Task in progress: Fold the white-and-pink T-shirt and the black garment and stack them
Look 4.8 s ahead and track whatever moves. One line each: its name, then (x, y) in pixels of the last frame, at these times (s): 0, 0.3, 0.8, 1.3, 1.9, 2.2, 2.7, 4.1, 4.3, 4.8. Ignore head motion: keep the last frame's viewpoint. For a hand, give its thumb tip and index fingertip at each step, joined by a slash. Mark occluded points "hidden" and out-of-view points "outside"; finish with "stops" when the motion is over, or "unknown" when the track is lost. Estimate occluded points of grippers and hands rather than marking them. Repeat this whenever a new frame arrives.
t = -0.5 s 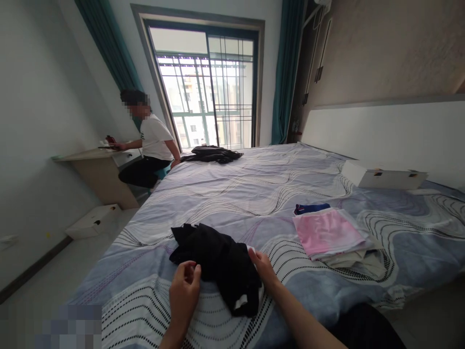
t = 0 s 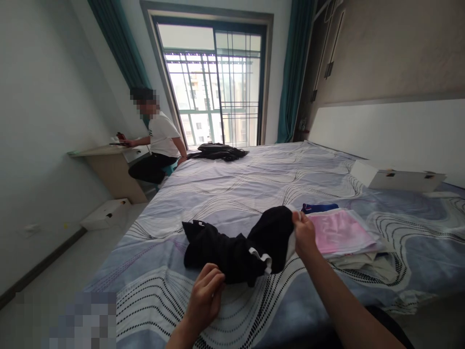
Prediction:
black T-shirt with white trim: (238, 252) (244, 258) (239, 263) (234, 290) (232, 300) (235, 267) (233, 275) (217, 283) (227, 278) (269, 270)
left hand: (222, 283)/(227, 289) (215, 270)/(217, 263) (200, 259)/(200, 254) (180, 277)/(177, 262) (221, 321)/(224, 296) (177, 290)/(192, 282) (210, 289)/(215, 266) (153, 275)/(151, 270) (171, 277)/(169, 277) (225, 301)/(228, 292)
right hand: (289, 212)/(289, 219) (297, 225)/(300, 225) (272, 247)/(272, 249) (273, 311)/(275, 316) (240, 251)/(241, 245) (289, 210)/(289, 212) (302, 230)/(306, 231) (256, 216)/(253, 217) (277, 209)/(275, 209) (312, 236)/(307, 224)

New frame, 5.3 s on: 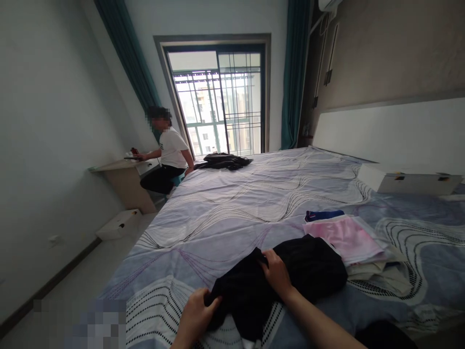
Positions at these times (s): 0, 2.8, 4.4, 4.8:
black T-shirt with white trim: (276, 276) (250, 309) (244, 258) (246, 259)
right hand: (261, 260)/(258, 257) (345, 243)/(339, 249) (243, 221)/(245, 213) (287, 214)/(295, 213)

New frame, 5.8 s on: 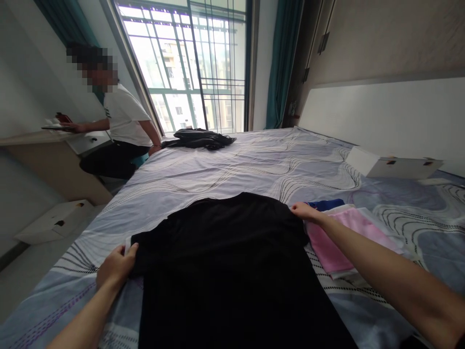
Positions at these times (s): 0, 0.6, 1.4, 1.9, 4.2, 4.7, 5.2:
black T-shirt with white trim: (227, 273) (236, 283) (233, 267) (232, 255) (234, 297) (240, 301) (240, 315)
left hand: (139, 242)/(133, 249) (194, 217)/(191, 222) (193, 208)/(188, 207) (188, 188)/(183, 189) (165, 234)/(161, 237) (168, 305)/(166, 305) (169, 326)/(149, 335)
right hand: (289, 211)/(293, 214) (254, 199)/(256, 204) (255, 198)/(258, 196) (252, 180)/(254, 178) (276, 214)/(279, 210) (294, 264)/(292, 265) (303, 286)/(313, 284)

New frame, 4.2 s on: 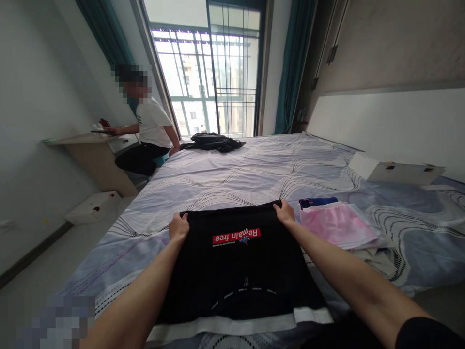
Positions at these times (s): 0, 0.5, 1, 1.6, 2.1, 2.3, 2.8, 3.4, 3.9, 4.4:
black T-shirt with white trim: (236, 264) (240, 262) (240, 273) (237, 270) (241, 274) (240, 255) (237, 259) (236, 258) (238, 254) (234, 259)
left hand: (186, 212)/(183, 215) (189, 257)/(187, 260) (190, 271)/(175, 278) (234, 233)/(232, 221) (204, 219)/(203, 220) (210, 207)/(207, 199) (211, 228)/(207, 217) (203, 259)/(197, 245) (199, 241)/(194, 229) (230, 224)/(229, 214)
right hand: (274, 204)/(278, 202) (284, 241)/(284, 244) (291, 259)/(301, 260) (234, 239)/(235, 224) (271, 211)/(273, 211) (259, 200)/(261, 193) (271, 219)/(272, 210) (286, 249)/(288, 233) (261, 230)/(264, 217) (233, 224)/(234, 213)

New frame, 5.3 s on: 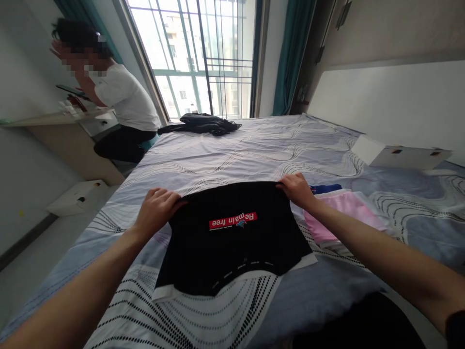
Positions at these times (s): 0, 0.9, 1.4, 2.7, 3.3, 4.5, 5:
black T-shirt with white trim: (234, 235) (235, 251) (235, 257) (227, 263) (235, 265) (278, 242) (276, 248)
left hand: (183, 202)/(180, 203) (223, 236)/(220, 223) (206, 232)/(201, 217) (174, 252)/(161, 246) (172, 253)/(182, 246) (272, 243)/(272, 229) (259, 233)/(255, 218)
right hand: (277, 185)/(278, 186) (247, 233)/(250, 217) (262, 223)/(266, 207) (260, 232)/(267, 216) (180, 275)/(183, 242) (305, 239)/(305, 214) (279, 223)/(282, 209)

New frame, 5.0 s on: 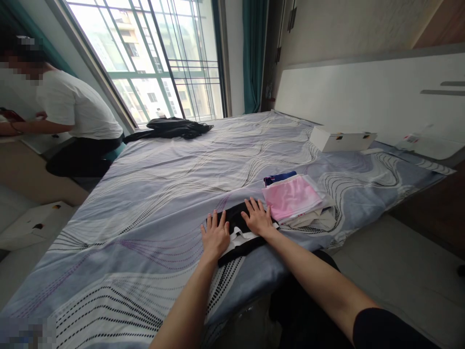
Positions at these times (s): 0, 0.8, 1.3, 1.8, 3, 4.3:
black T-shirt with white trim: (240, 233) (267, 198) (290, 194) (290, 199) (297, 200) (297, 200)
left hand: (227, 223)/(224, 212) (241, 195)/(238, 195) (283, 208)/(279, 195) (270, 212)/(264, 200) outside unknown
right hand: (244, 212)/(247, 200) (278, 180)/(281, 178) (283, 193)/(284, 181) (288, 195)/(288, 183) (236, 230)/(238, 217) (236, 230)/(238, 217)

